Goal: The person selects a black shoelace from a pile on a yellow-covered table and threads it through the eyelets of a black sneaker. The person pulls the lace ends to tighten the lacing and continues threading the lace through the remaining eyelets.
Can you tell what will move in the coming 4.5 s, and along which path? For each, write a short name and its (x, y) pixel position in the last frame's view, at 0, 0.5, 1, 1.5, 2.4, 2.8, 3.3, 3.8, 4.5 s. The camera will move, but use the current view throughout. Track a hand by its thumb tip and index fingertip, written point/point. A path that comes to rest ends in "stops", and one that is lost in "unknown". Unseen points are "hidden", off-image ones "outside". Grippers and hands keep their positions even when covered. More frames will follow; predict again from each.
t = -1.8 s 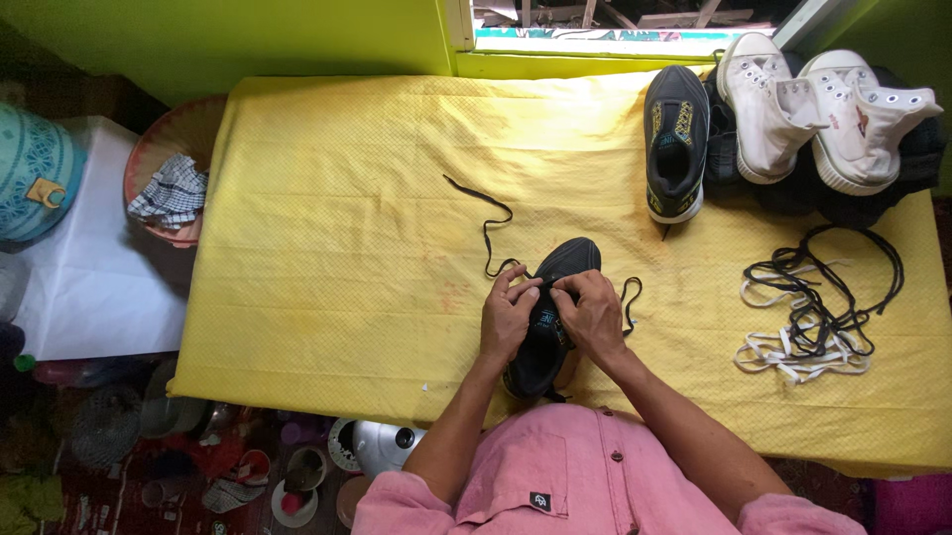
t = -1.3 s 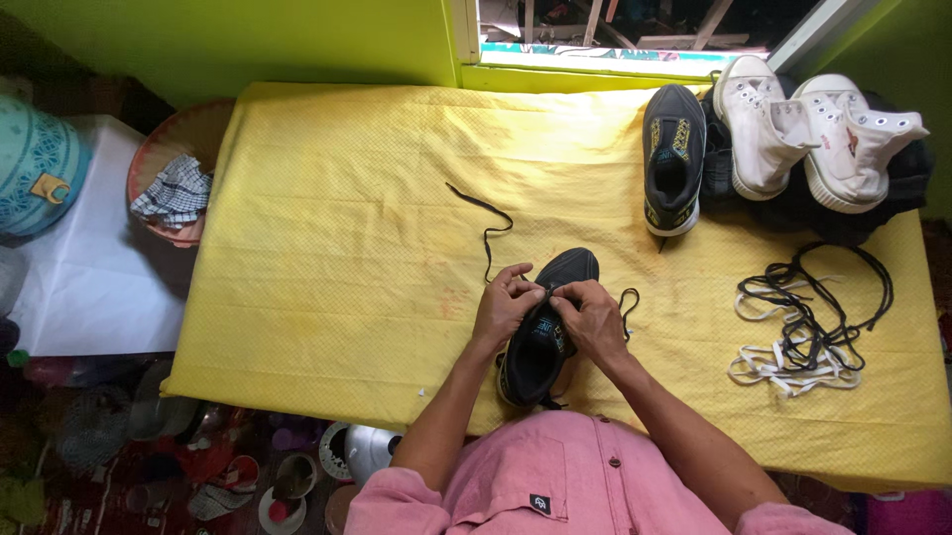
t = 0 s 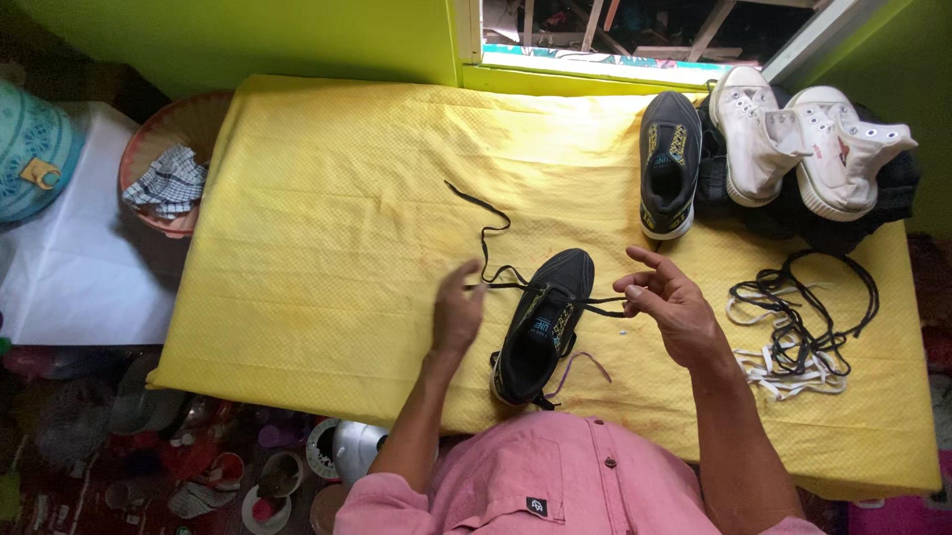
black sneaker with yellow markings: (543, 325) (543, 325) (543, 328) (544, 328) (541, 328) (542, 322) (553, 293) stops
black shoelace: (522, 285) (529, 288) (510, 288) (486, 265) (486, 268) (487, 270) (487, 270) (488, 259) (491, 260)
left hand: (486, 285)/(480, 263) (522, 290)/(523, 259) (433, 283)/(427, 261) (530, 298)/(538, 271) (526, 301)/(531, 279) (523, 294)/(523, 273) (528, 273)/(524, 257) (511, 279)/(500, 261) (504, 274)/(505, 265)
right hand: (630, 289)/(630, 253) (625, 291)/(624, 253) (583, 283)/(581, 253) (583, 278)/(583, 250) (587, 305)/(590, 278) (583, 288)/(581, 272) (575, 278)/(572, 260) (558, 299)/(574, 268) (560, 302)/(574, 268)

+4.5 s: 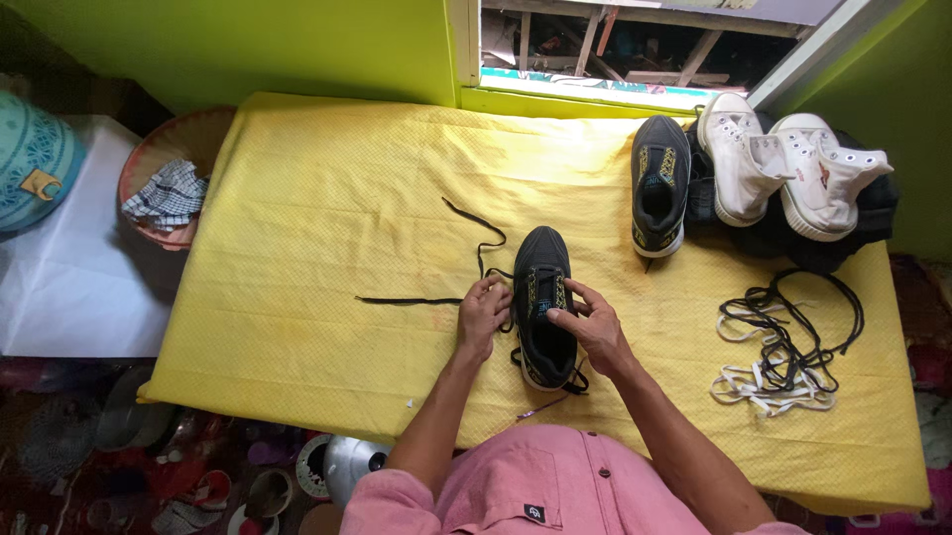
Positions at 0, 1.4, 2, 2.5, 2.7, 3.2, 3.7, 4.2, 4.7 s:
black shoelace: (485, 273) (520, 253) (509, 245) (491, 266) (527, 245) (518, 298) (515, 295) (501, 315) (464, 297)
left hand: (498, 288)/(499, 279) (497, 210)/(484, 187) (477, 157)/(450, 103) (486, 198)/(459, 100) (508, 244)/(522, 144) (517, 274)/(538, 177) (525, 238)/(541, 251) (533, 259)/(537, 249) (543, 276)/(537, 275)
right hand: (552, 314)/(566, 282) (548, 316)/(562, 283) (541, 286)/(560, 253) (555, 245)/(550, 231) (557, 237)/(543, 231) (550, 251)/(544, 245) (549, 265)/(543, 255) (573, 267)/(570, 259) (546, 306)/(566, 274)

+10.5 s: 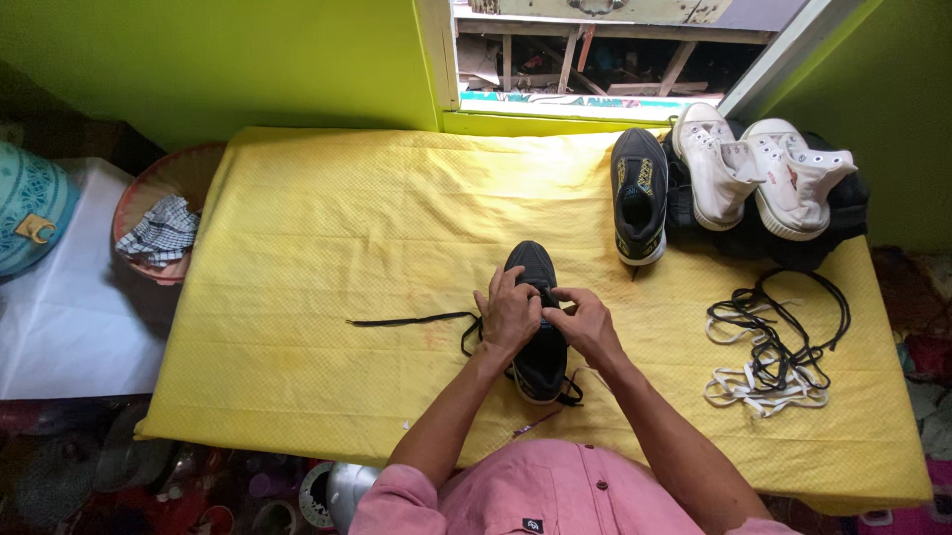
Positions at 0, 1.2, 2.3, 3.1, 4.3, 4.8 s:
black shoelace: (474, 322) (474, 323) (533, 287) (533, 291) (530, 291) (552, 292)
left hand: (537, 300)/(535, 299) (542, 295)/(538, 296) (500, 285)/(500, 273) (514, 306)/(511, 282) (503, 307)/(494, 280) (505, 306)/(493, 278)
right hand: (551, 311)/(556, 292) (559, 304)/(550, 297) (577, 292)/(574, 296) (558, 299)/(558, 288) (554, 296)/(556, 289) (603, 318)/(608, 308)

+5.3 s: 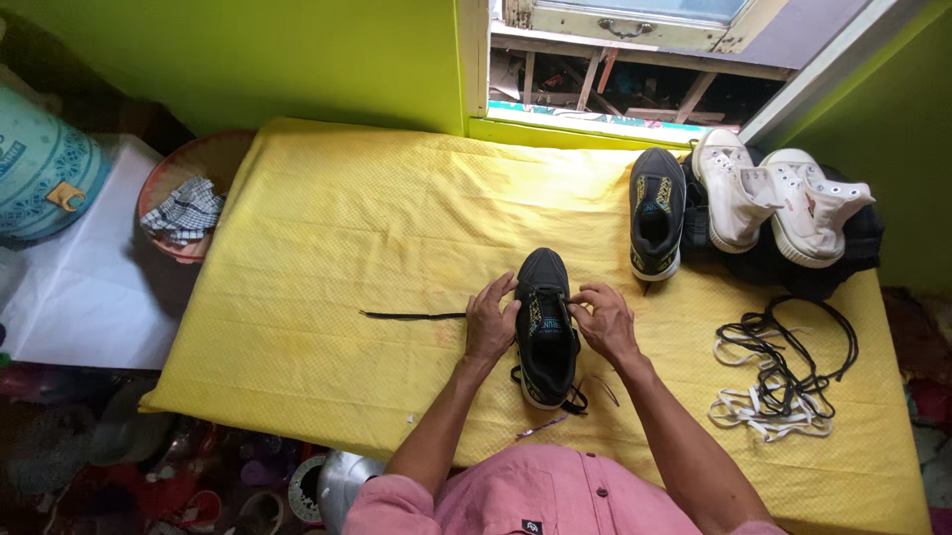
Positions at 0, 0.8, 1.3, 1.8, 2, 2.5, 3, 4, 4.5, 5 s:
black shoelace: (546, 296) (567, 298) (565, 300) (564, 301) (567, 305) (578, 331) (596, 318) (646, 315) (611, 315) (569, 302)
left hand: (516, 303)/(510, 272) (540, 317)/(522, 278) (545, 325)/(528, 278) (543, 331)/(535, 278) (529, 325)/(531, 278) (522, 312)/(523, 280) (534, 320)/(536, 291) (537, 319)/(529, 291) (540, 321)/(527, 289) (531, 311)/(522, 286)
right hand: (571, 307)/(573, 301) (585, 304)/(587, 286) (573, 301)/(571, 299) (569, 302)/(567, 302) (573, 304)/(573, 304) (590, 337)/(588, 327) (641, 330)/(638, 317) (884, 329)/(876, 324) (743, 291)/(745, 278) (580, 293)/(572, 287)

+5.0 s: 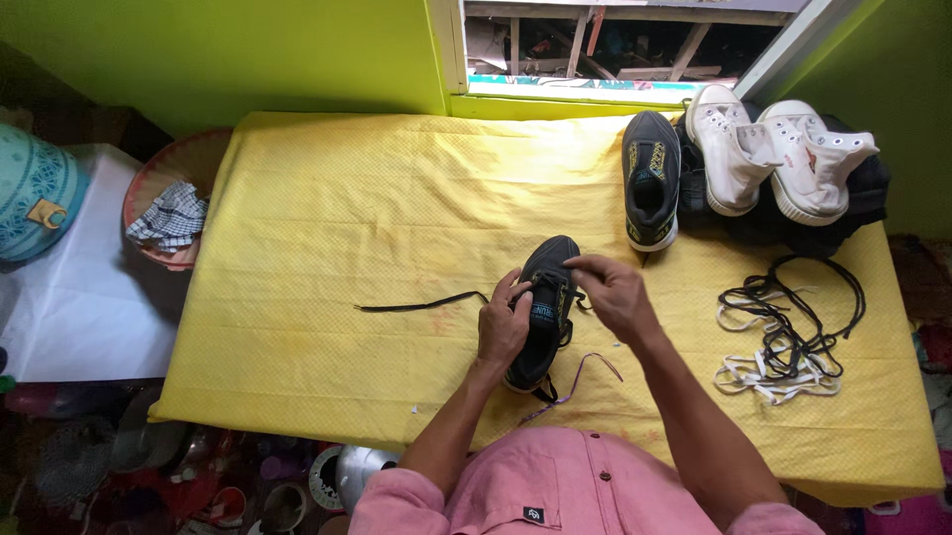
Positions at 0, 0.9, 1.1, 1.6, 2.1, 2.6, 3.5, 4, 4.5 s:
black shoelace: (565, 282) (535, 279) (534, 279) stops
right hand: (575, 273)/(567, 267) (548, 290)/(551, 285) (544, 291)/(547, 287) (541, 291)/(545, 287) stops

